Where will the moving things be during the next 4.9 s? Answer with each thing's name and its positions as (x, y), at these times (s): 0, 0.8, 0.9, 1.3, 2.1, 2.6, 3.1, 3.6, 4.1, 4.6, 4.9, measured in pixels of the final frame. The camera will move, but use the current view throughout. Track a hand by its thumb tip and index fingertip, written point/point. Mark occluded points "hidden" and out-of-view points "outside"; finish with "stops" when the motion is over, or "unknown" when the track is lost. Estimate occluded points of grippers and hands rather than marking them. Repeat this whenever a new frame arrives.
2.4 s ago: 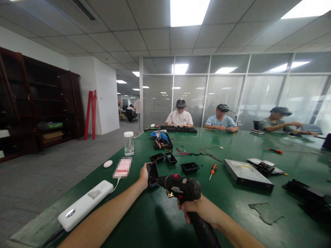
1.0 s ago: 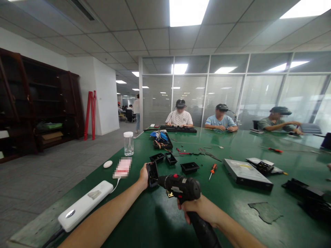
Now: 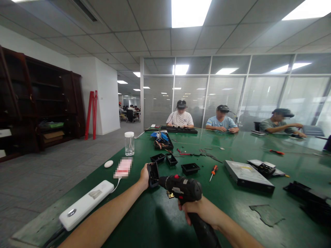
right hand: (184, 210)/(182, 209) (185, 211)/(182, 208) (185, 211)/(182, 208) (184, 210)/(182, 208) (184, 210)/(181, 209) (184, 210)/(181, 208) (185, 210)/(182, 209) (184, 210)/(182, 209) (185, 209)/(181, 209) (184, 210)/(176, 200) (184, 214)/(177, 205)

